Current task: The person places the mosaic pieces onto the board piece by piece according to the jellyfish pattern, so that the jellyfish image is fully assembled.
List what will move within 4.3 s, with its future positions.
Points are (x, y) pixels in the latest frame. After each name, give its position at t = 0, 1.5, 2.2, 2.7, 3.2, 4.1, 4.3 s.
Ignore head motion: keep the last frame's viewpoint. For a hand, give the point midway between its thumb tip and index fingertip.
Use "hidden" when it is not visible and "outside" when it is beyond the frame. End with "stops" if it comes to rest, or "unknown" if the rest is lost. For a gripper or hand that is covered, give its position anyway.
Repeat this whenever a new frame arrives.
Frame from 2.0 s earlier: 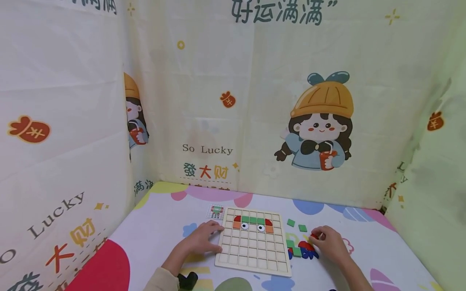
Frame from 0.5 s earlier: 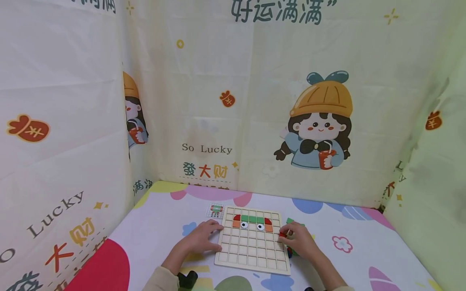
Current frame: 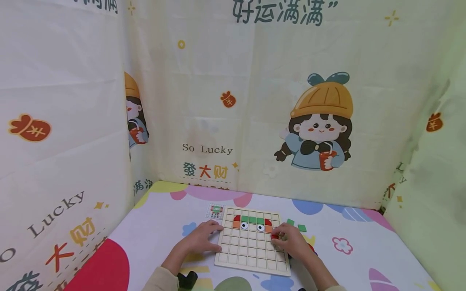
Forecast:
green square tile: (296, 251) (296, 251) (296, 251) (296, 251) (295, 250) (294, 247) (289, 244)
right hand: (270, 241) (269, 238) (290, 237) (291, 244) (293, 252) (293, 252) (288, 248)

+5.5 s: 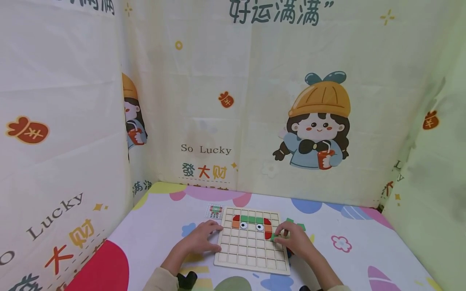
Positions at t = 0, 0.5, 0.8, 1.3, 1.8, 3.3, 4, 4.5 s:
green square tile: (274, 238) (267, 236) (263, 236) stops
right hand: (275, 240) (268, 240) (265, 240) (260, 240) (264, 238) (291, 245) (290, 243) (290, 241)

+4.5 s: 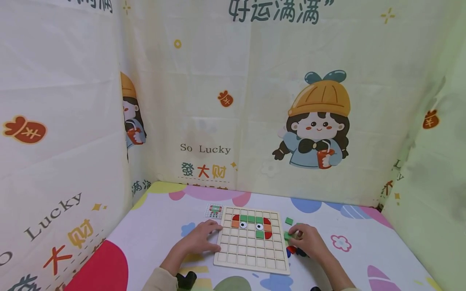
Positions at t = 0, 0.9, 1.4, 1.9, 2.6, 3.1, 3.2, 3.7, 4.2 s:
green square tile: (288, 236) (269, 234) (262, 234) (254, 233) stops
right hand: (290, 241) (270, 240) (262, 238) (255, 238) (252, 239) (257, 237) (261, 236) (286, 234) (299, 233)

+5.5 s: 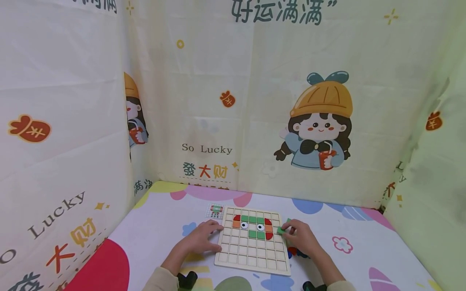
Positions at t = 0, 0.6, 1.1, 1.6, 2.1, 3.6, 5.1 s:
green square tile: (280, 231) (269, 231) (263, 233) (252, 233) (245, 233) stops
right hand: (283, 235) (271, 236) (264, 239) (253, 238) (246, 238) (247, 237) (300, 246)

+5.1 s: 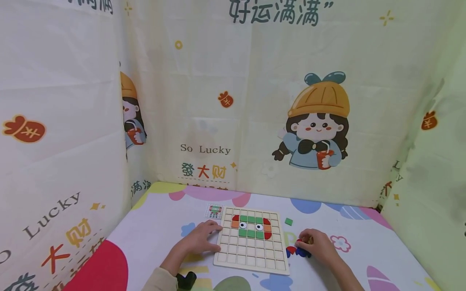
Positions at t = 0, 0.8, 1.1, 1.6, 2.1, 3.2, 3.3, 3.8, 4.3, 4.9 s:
red quarter-circle tile: (299, 242) (290, 237) (290, 237) (282, 234) (268, 234) (250, 234) (247, 234) (239, 233) (235, 232) (234, 231)
right hand: (298, 245) (293, 242) (293, 243) (283, 239) (270, 239) (250, 238) (248, 239) (240, 237) (235, 237) (234, 235)

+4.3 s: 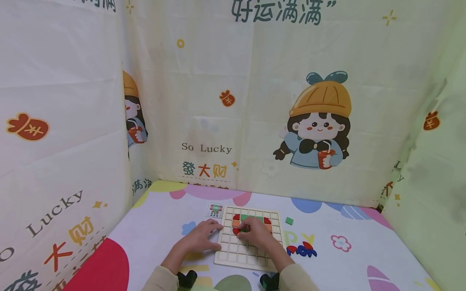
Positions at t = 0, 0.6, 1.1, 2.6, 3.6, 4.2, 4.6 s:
right hand: (236, 235) (235, 234) (237, 234) (282, 237) (306, 246) (303, 244) (302, 245)

